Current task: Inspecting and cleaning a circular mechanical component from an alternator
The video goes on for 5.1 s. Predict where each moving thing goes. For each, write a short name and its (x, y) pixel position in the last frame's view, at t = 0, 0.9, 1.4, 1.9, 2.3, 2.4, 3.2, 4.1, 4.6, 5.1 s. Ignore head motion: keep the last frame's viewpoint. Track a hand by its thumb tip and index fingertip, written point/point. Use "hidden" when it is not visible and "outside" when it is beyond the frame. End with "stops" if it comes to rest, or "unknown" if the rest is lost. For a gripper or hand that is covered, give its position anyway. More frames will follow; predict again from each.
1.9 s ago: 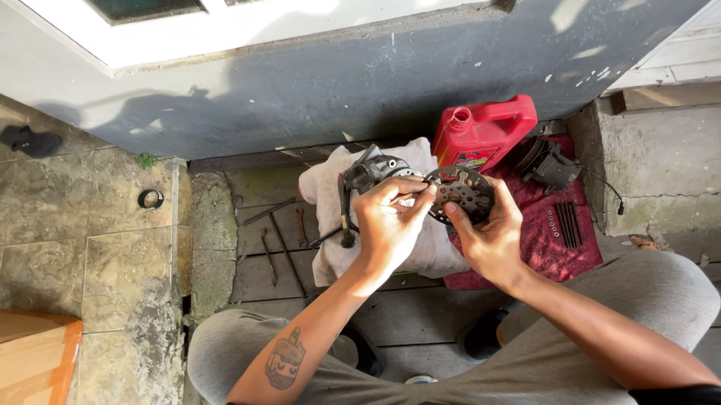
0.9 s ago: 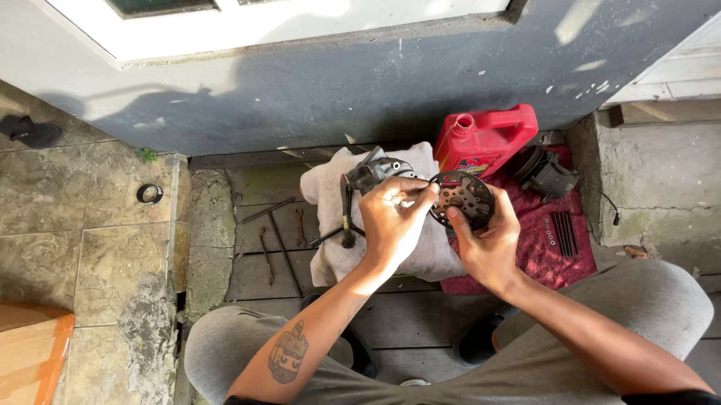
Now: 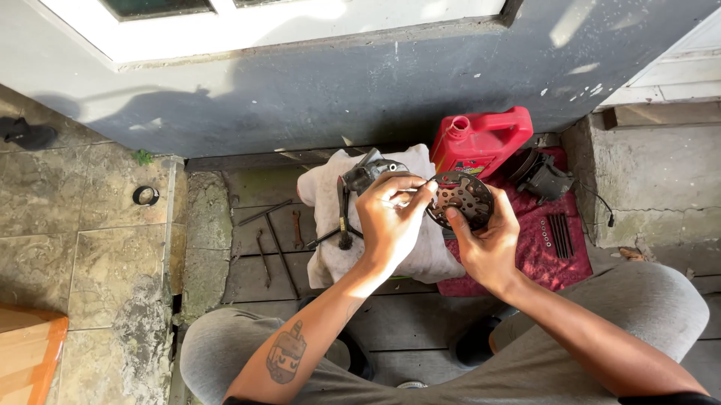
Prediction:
small thin metal scraper: (429, 181) (414, 167) (422, 181) (419, 186) (421, 184) (422, 182) (417, 174) (422, 181) (423, 181) (428, 181)
left hand: (432, 184)/(424, 183) (411, 173)/(418, 162) (423, 188)/(419, 166) (424, 194)/(417, 174) (424, 191)/(418, 180) (426, 190)/(424, 178) (421, 179)/(419, 167) (424, 184)/(419, 181) stops

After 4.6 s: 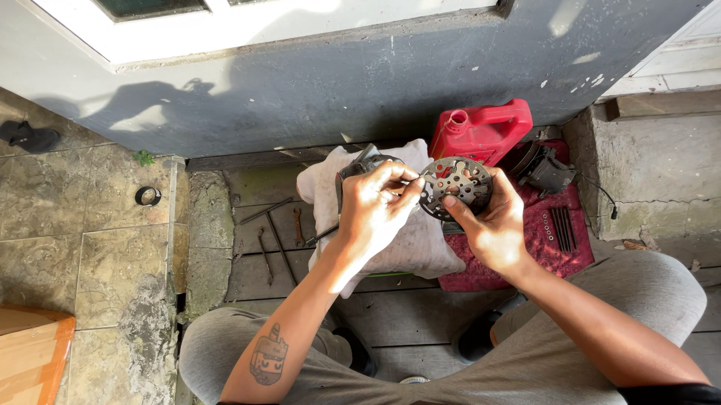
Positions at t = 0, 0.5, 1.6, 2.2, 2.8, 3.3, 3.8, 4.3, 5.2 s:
round perforated metal plate: (455, 189) (454, 190) (449, 170) (454, 166) (453, 165) (448, 171) (437, 183) stops
left hand: (422, 181)/(414, 182) (424, 179)/(418, 179) (418, 187)/(414, 176) (409, 183)/(410, 168) (414, 177)/(417, 167) (412, 179)/(406, 161) (406, 183)/(405, 169) (406, 179)/(403, 171) (399, 188)/(402, 166)
right hand: (441, 199)/(460, 176) (438, 200)/(456, 176) (447, 196)/(464, 155) (457, 200)/(474, 152) (459, 196)/(482, 145) (458, 201)/(476, 149) (449, 211)/(459, 158) (450, 211)/(459, 158) (458, 198)/(465, 158)

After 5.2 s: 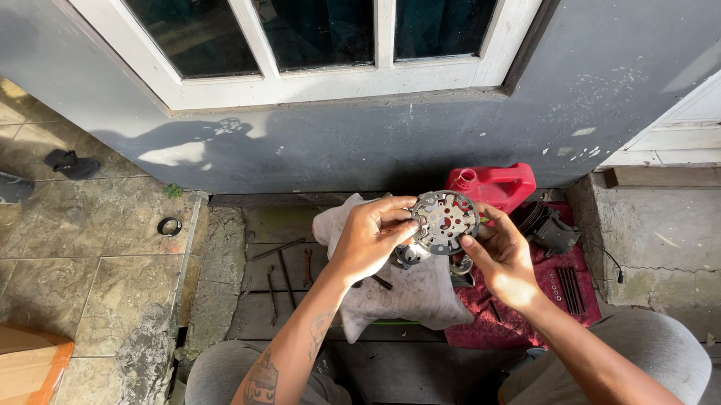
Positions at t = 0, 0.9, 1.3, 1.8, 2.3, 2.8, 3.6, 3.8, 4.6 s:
round perforated metal plate: (444, 222) (446, 223) (455, 213) (454, 212) (447, 218) (445, 221) (442, 223) (433, 231) (440, 227)
right hand: (466, 240)/(474, 204) (463, 241)/(470, 202) (471, 233)/(481, 195) (471, 232)/(481, 195) (464, 238)/(474, 201) (462, 239)/(472, 203) (461, 243)/(469, 205) (457, 249)/(460, 211) (461, 241)/(460, 210)

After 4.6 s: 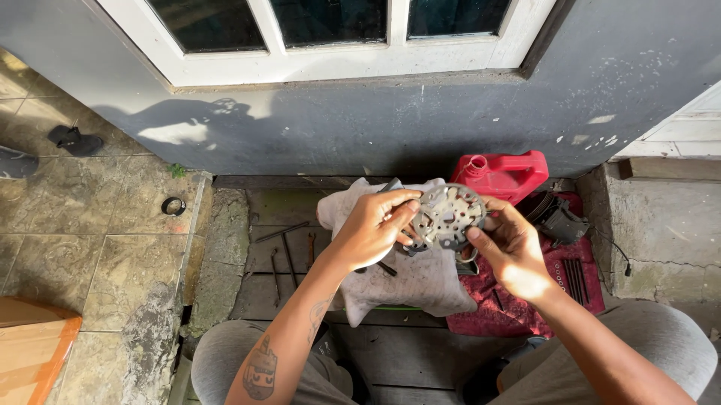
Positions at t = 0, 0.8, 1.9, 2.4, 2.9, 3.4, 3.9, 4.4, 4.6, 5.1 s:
round perforated metal plate: (448, 217) (464, 203) (458, 206) (457, 206) (456, 207) (459, 205) (453, 208) (450, 211) stops
right hand: (469, 232)/(470, 200) (480, 222)/(493, 193) (474, 226)/(485, 197) (476, 226)/(486, 197) (474, 226)/(484, 197) (474, 225)/(484, 194) (471, 230)/(480, 202) (467, 232)/(476, 202) (468, 232)/(476, 204) (464, 236)/(472, 208)

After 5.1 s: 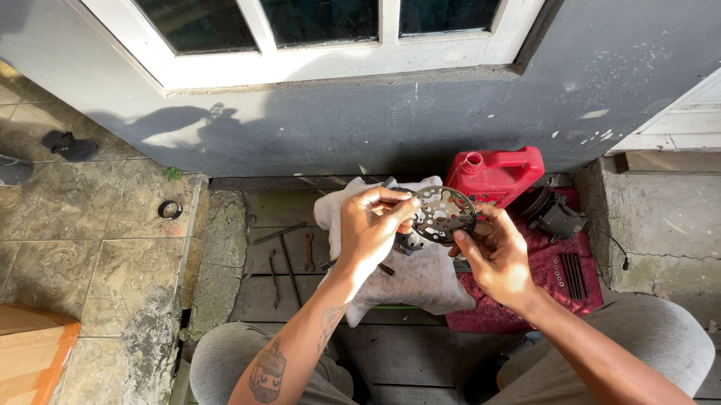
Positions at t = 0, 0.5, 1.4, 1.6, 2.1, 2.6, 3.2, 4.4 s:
round perforated metal plate: (443, 215) (454, 204) (452, 205) (452, 205) (453, 204) (450, 206) (450, 207) (456, 203)
right hand: (460, 236)/(467, 207) (470, 223)/(480, 195) (469, 224)/(479, 198) (469, 224)/(478, 197) (470, 223)/(479, 197) (468, 225)/(477, 197) (467, 226)/(476, 199) (473, 220)/(484, 197)

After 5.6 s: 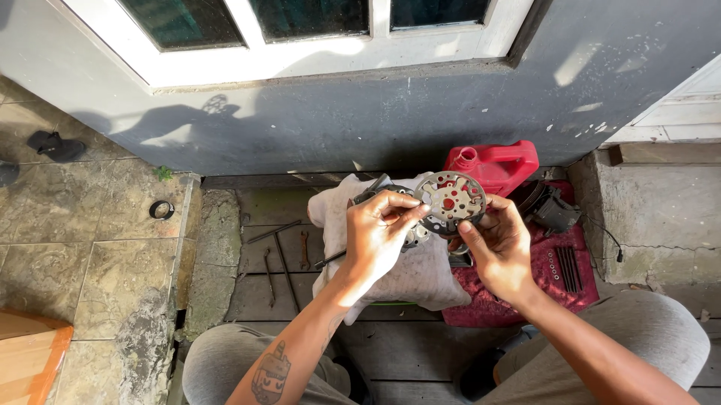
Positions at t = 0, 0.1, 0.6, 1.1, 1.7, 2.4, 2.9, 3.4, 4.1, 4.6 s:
small thin metal scraper: (425, 204) (424, 203) (401, 186) (420, 201) (415, 195) (419, 198) (411, 190) (405, 189) (418, 201) (421, 200)
left hand: (426, 211)/(418, 207) (424, 209)/(416, 205) (401, 192)/(392, 188) (420, 209)/(414, 201) (411, 201)/(406, 200) (417, 206)/(409, 203) (407, 197)/(402, 196) (402, 196)/(403, 189) (416, 207)/(414, 196) (420, 208)/(417, 200)
right hand: (464, 224)/(475, 198) (465, 224)/(475, 196) (476, 214)/(487, 189) (465, 221)/(477, 196) (466, 221)/(478, 196) (464, 225)/(475, 198) (463, 225)/(474, 199) (472, 215)/(486, 192) (469, 215)/(483, 192) (464, 222)/(479, 201)

